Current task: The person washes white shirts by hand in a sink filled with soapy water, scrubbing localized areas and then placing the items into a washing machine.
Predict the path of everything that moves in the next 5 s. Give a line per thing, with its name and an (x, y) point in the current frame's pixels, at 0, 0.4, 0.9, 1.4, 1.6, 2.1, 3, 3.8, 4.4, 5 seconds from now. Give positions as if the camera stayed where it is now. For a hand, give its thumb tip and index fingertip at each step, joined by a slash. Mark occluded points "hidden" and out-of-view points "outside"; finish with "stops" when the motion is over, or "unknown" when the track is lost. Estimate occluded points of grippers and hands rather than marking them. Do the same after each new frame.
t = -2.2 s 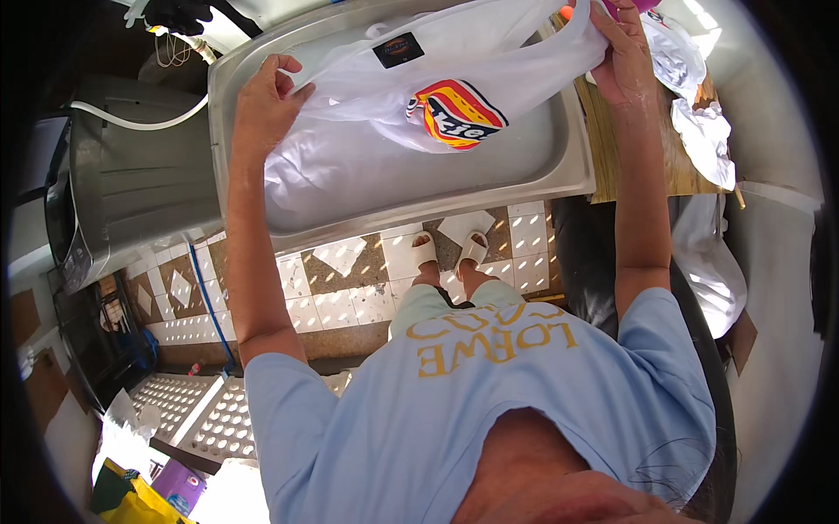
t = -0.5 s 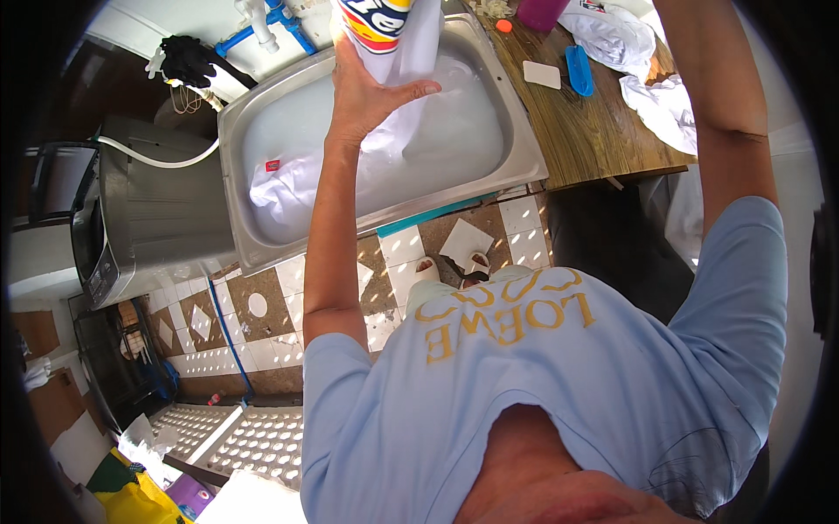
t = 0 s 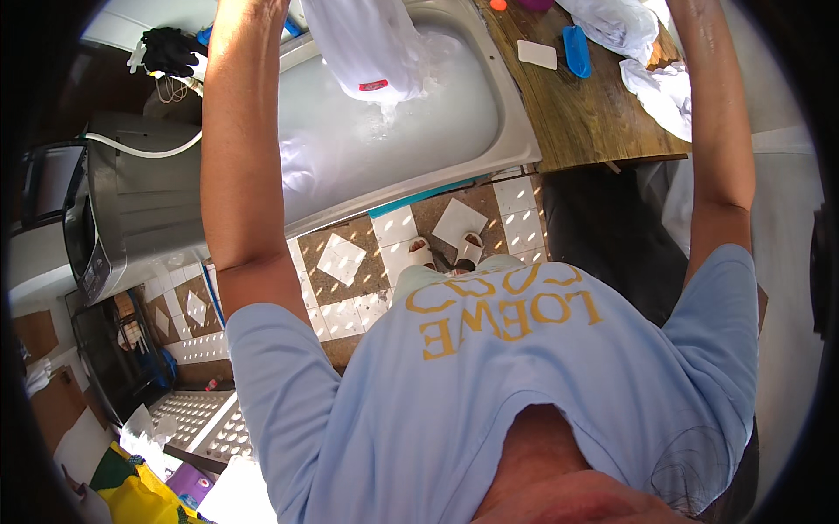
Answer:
white shirt with colorful logo: (367, 39) (396, 104) (404, 124) (382, 56) (377, 41) (396, 69) (384, 86) (400, 82) (390, 88) (39, 235)
left hand: outside (387, 87)/(379, 66) (383, 107)/(374, 90) (402, 115)/(354, 60) (382, 76)/(358, 56) (376, 66)/(340, 43) (351, 64)/(344, 61) (456, 90)/(450, 87) (433, 99)/(436, 93) unknown

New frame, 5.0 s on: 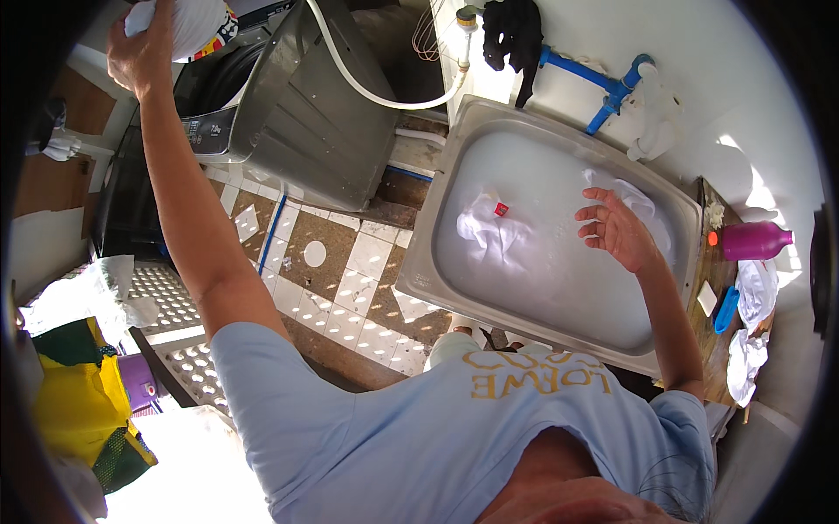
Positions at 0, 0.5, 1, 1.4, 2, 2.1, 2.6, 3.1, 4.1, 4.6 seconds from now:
white shirt with colorful logo: (629, 200) (629, 200) (613, 205) (621, 211) (633, 210) (633, 210) (630, 225) (626, 230) (607, 226) (613, 228)
left hand: outside/(127, 24) (480, 32)/(485, 20) (587, 204)/(580, 192) (573, 194)/(569, 189) (618, 241)/(632, 228) (621, 253)/(643, 244) (596, 250)/(600, 246) (596, 252)/(598, 245) (571, 186)/(571, 186) (555, 168)/(558, 162)
right hand: (610, 191)/(585, 194) (630, 242)/(628, 238) (628, 214)/(632, 211) (648, 208)/(634, 208) (659, 224)/(659, 213) (657, 226)/(658, 217) (666, 218)/(647, 215) (656, 218)/(637, 221) (656, 217)/(651, 210) (674, 212)/(665, 207)

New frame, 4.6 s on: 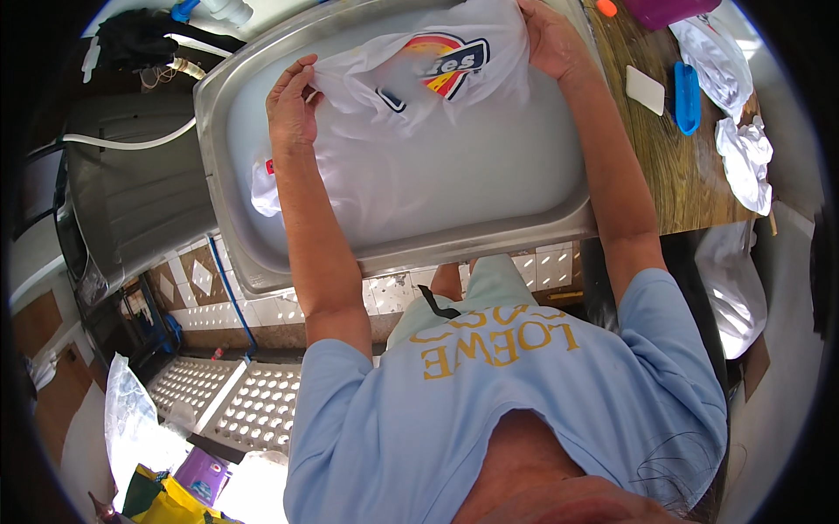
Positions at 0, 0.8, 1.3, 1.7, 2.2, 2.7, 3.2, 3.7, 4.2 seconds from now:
white shirt with colorful logo: (426, 72) (431, 75) (407, 89) (438, 74) (456, 90) (442, 98) (445, 99) (453, 90) (455, 99)
left hand: (309, 68)/(312, 59) (353, 90)/(361, 81) (340, 88)/(338, 83) (369, 44)/(371, 40) (410, 71)/(397, 77) (506, 43)/(485, 60) (476, 17)/(465, 32) (515, 37)/(495, 53) (458, 5)/(445, 30)
right hand: outside/(498, 1) (457, 46)/(430, 26) (438, 56)/(450, 46) (508, 25)/(543, 43) (479, 28)/(480, 39) (472, 30)/(454, 38) (482, 23)/(459, 31) (513, 22)/(488, 28) (493, 21)/(485, 40)

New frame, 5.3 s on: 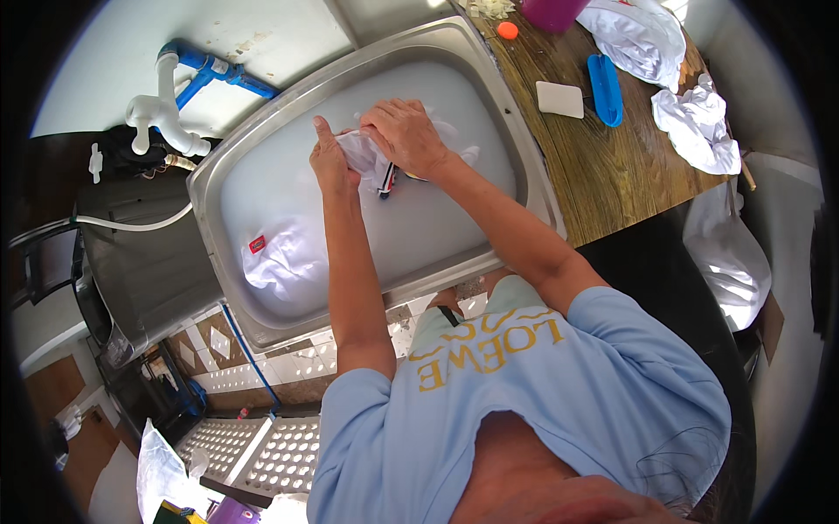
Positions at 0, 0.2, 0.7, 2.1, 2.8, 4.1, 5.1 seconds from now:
left hand: (316, 115)/(348, 130) (320, 123)/(342, 147) (326, 127)/(335, 141) (469, 109)/(460, 127) (354, 70)/(368, 95) (334, 140)/(332, 157) (348, 132)/(369, 123)
right hand: (368, 131)/(372, 127) (406, 72)/(406, 69) (405, 69)/(392, 59) (415, 102)/(406, 100) (407, 91)/(393, 103) (412, 72)/(416, 101) (568, 107)/(543, 74)

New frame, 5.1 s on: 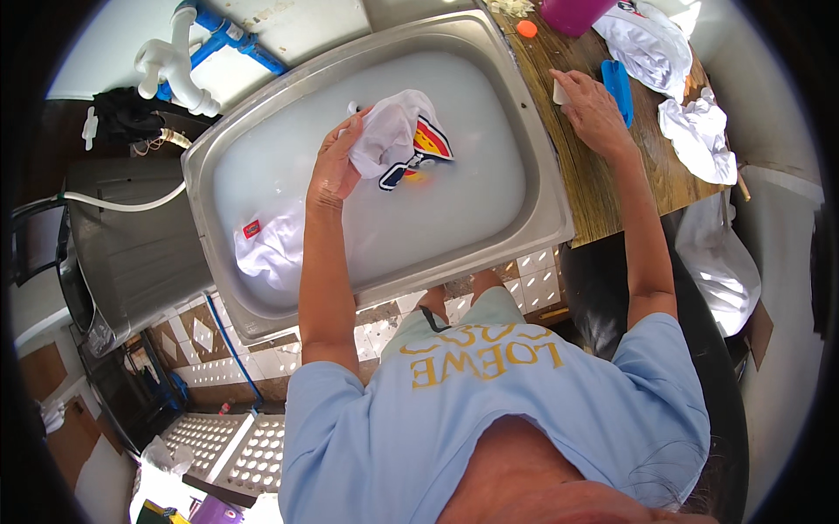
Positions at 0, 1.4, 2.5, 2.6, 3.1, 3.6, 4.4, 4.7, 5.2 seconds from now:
white shirt with colorful logo: (397, 140) (415, 140) (381, 141) (384, 147) (398, 147) (387, 151) (379, 153) (395, 151) (407, 147)
white soap bar: (564, 92) hidden (558, 75) stops
left hand: (356, 114)/(377, 109) (362, 121)/(390, 110) (334, 106)/(340, 108) (368, 91)/(370, 102) (460, 100)/(443, 115) (424, 83)/(420, 94) (403, 73)/(393, 102) (413, 72)/(396, 95) (376, 122)/(361, 125)
right hand: (576, 106)/(554, 72) (341, 126)/(349, 109) (415, 87)/(402, 87) (402, 97)/(395, 100) (432, 77)/(412, 88) (423, 80)/(398, 89) (397, 80)/(381, 102) (422, 72)/(411, 94) (410, 77)/(423, 84)

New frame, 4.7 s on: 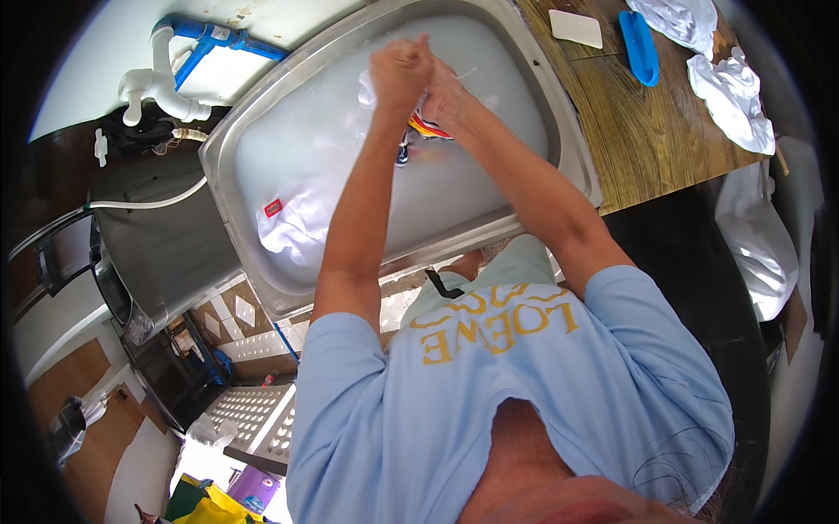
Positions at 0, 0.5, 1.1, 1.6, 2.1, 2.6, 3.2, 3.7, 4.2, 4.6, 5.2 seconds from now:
white shirt with colorful logo: (412, 118) (428, 112) (414, 126) (405, 118) (411, 118) (416, 109) (434, 108) (439, 105) (435, 114) stops
left hand: (421, 36)/(407, 61) (393, 90)/(378, 94) (412, 33)/(409, 53) (345, 60)/(337, 74) (333, 201)/(330, 185) (436, 407)/(426, 398) (432, 400)/(428, 388) (420, 390)/(420, 377) (331, 328)/(326, 317) (392, 113)/(399, 94) (369, 100)/(364, 100)
right hand: (432, 35)/(423, 59) (424, 41)/(440, 47) (406, 30)/(387, 47) (413, 36)/(421, 64) (412, 62)/(439, 82) (435, 60)/(459, 79) (461, 72)/(481, 93) (462, 72)/(477, 94) (452, 44)/(474, 78) (408, 2)/(440, 47) (416, 51)/(418, 50)

